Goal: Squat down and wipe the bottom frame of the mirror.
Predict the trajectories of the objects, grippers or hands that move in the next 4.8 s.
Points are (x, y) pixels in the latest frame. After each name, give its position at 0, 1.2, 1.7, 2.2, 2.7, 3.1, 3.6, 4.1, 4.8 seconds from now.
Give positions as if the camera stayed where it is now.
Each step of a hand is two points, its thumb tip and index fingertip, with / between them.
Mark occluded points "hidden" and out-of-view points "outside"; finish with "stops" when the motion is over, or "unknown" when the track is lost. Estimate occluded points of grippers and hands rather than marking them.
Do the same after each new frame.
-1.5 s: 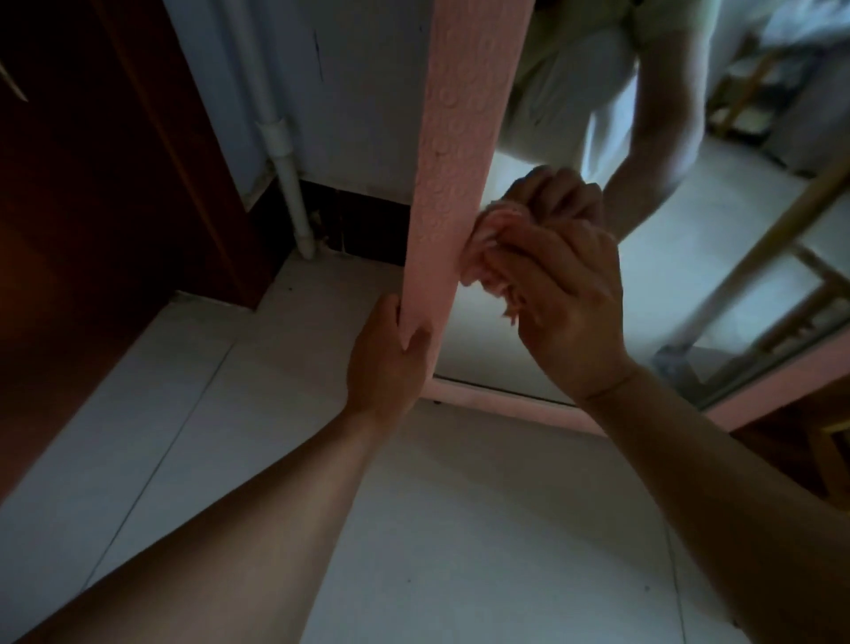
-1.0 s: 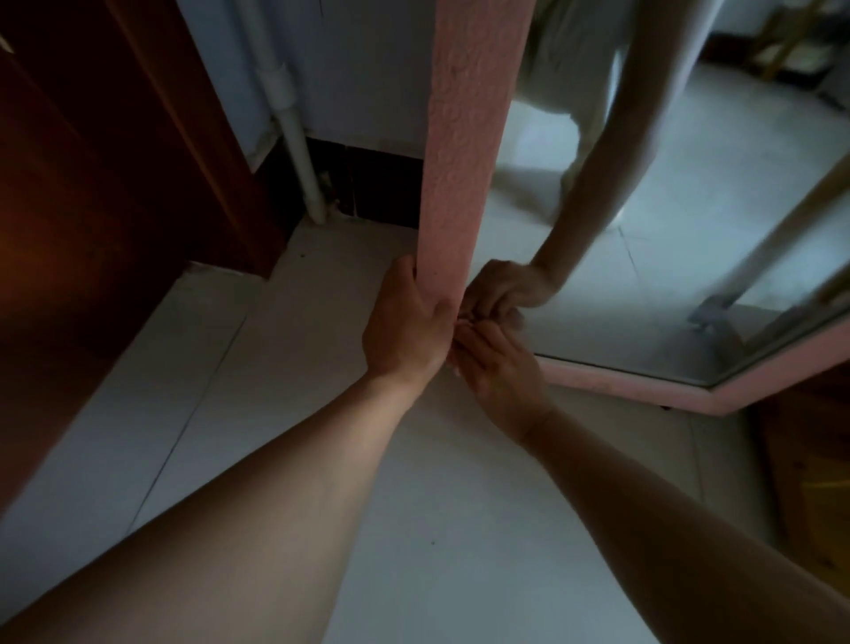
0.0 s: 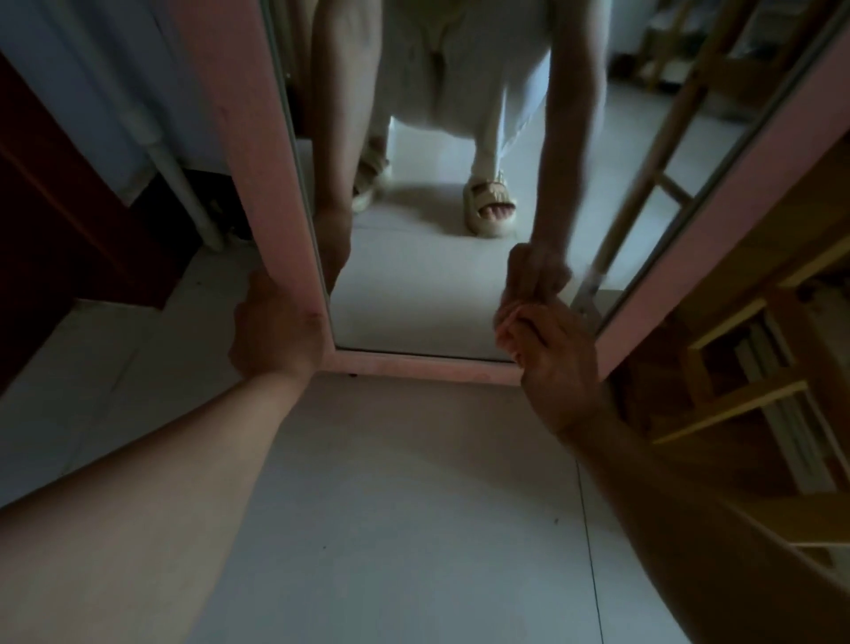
pink rag: (513, 332) (535, 232) (496, 238) (343, 328) (511, 366) (452, 329) (613, 242) (556, 362) (496, 371)
left hand: (310, 311)/(273, 290) (308, 305)/(271, 285) (312, 304)/(275, 292) (316, 309)/(287, 290) (313, 307)/(285, 288) (306, 312)/(277, 298) (349, 323)/(305, 289) (331, 334)/(289, 305) (307, 322)/(278, 304)
right hand: (510, 324)/(510, 331) (546, 230)/(533, 215) (505, 226)/(484, 237) (347, 329)/(344, 328) (511, 354)/(517, 362) (450, 319)/(454, 324) (686, 263)/(687, 247) (572, 364)/(568, 361) (499, 371)/(502, 370)

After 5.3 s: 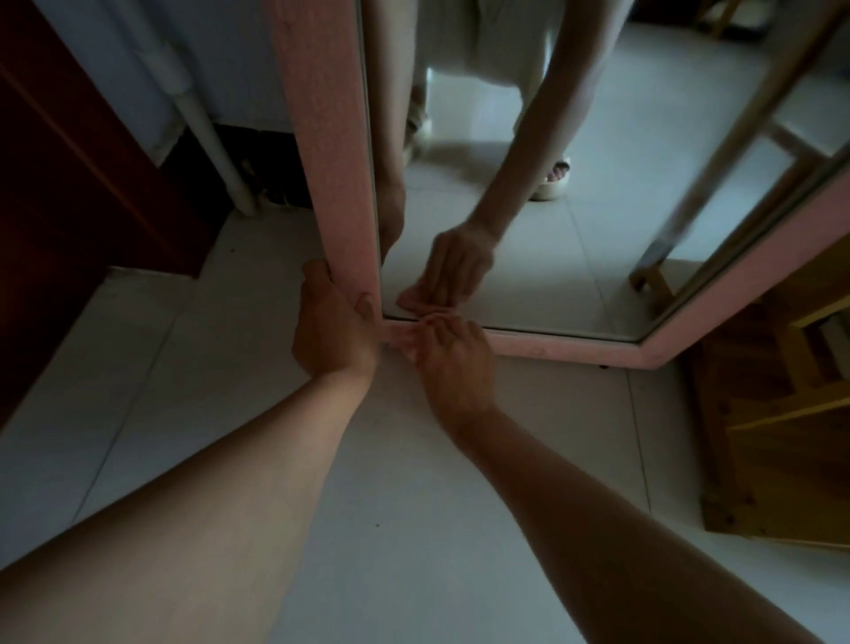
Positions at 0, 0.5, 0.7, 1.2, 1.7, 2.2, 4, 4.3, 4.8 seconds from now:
pink rag: (406, 337) (489, 344) (576, 348) (660, 271) (834, 112) (703, 248) hidden hidden hidden
right hand: (423, 344)/(423, 336) (507, 353)/(503, 350) (598, 358)/(593, 366) unknown

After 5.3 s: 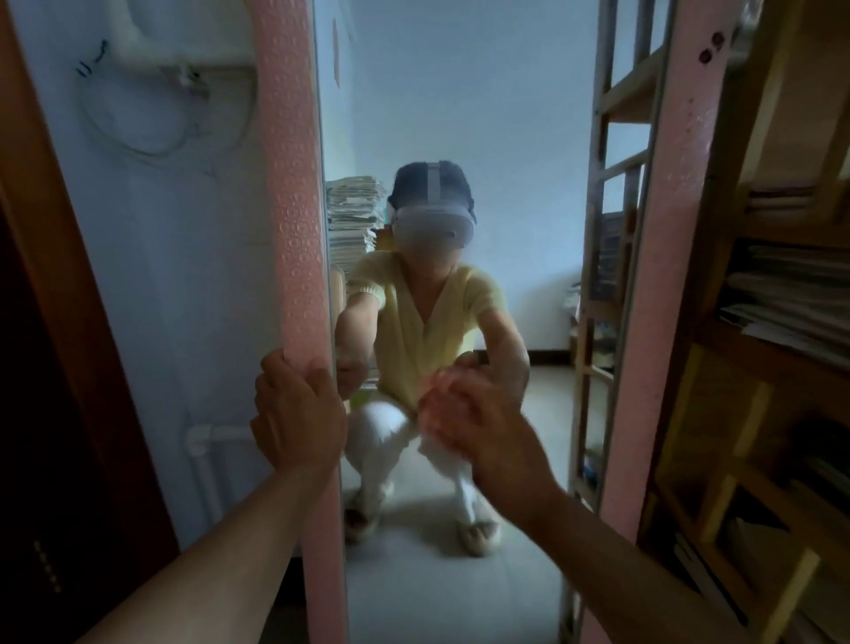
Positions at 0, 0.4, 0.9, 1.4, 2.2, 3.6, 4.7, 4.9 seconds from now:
pink rag: (444, 404) (441, 240) (376, 161) (359, 94) outside outside outside outside
left hand: (313, 365)/(289, 362) (291, 243)/(287, 276) (272, 125)/(274, 165) outside/(274, 54) outside/(256, 29) outside outside outside
right hand: (430, 406)/(427, 390) (439, 243)/(430, 220) (372, 198)/(358, 149) (356, 121)/(327, 102) outside outside outside outside

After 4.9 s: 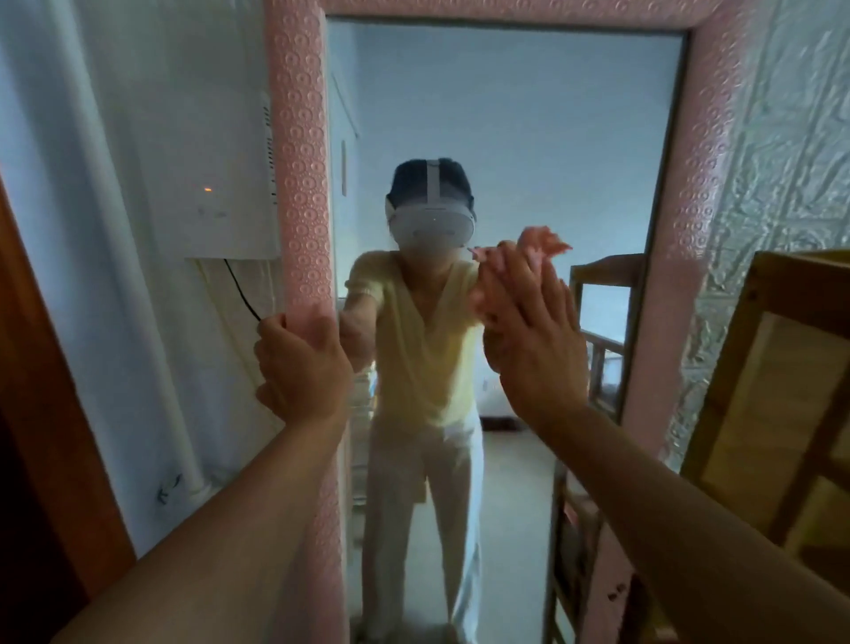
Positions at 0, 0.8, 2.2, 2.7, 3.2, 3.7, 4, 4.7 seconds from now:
pink rag: (515, 268) (566, 419) (458, 496) (422, 522) (577, 520) (612, 312) (615, 220) (426, 143)
left hand: (319, 303)/(289, 319) (321, 360)/(281, 372) (310, 433)/(300, 446) (308, 434)/(298, 453) (306, 436)/(289, 450) (296, 279)/(276, 303) (301, 220)/(270, 256) (301, 171)/(283, 200)
right hand: (504, 322)/(496, 260) (597, 461)/(557, 403) (482, 543)/(442, 497) (428, 577)/(404, 520) (591, 560)/(577, 503) (606, 345)/(608, 301) (572, 257)/(601, 213) (442, 193)/(405, 147)

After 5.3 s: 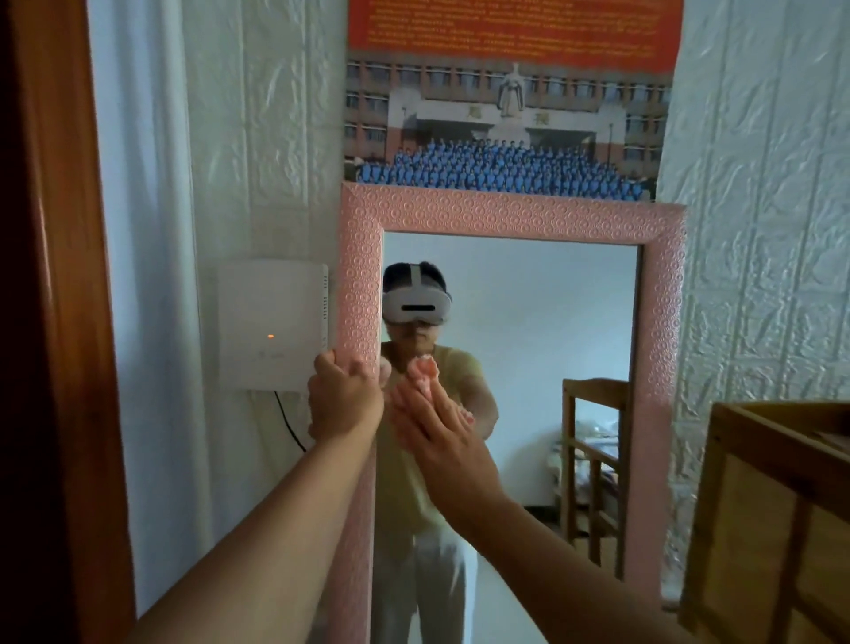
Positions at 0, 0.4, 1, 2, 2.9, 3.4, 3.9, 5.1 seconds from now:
pink rag: (422, 385) (516, 514) outside outside outside outside outside outside
left hand: (347, 356)/(335, 357) (357, 456)/(333, 445) outside outside outside outside outside outside
right hand: (416, 439)/(395, 403) (506, 545)/(508, 503) outside outside outside outside outside outside

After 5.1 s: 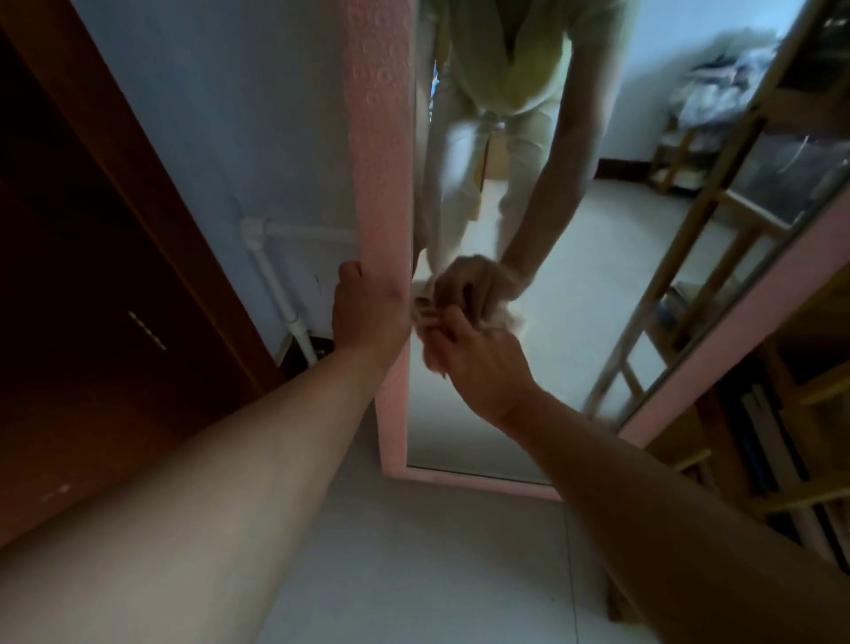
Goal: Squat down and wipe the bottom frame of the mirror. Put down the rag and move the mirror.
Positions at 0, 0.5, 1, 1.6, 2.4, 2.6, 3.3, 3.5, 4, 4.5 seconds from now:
pink rag: (438, 343) (602, 338) (594, 410) (699, 413) hidden hidden hidden hidden hidden hidden
left hand: (383, 287)/(375, 273) (386, 290)/(363, 281) (401, 336)/(358, 313) (466, 369)/(417, 341) unknown
right hand: (438, 338)/(439, 337) (610, 350)/(600, 332) (602, 409)/(586, 391) (698, 428)/(655, 382) unknown

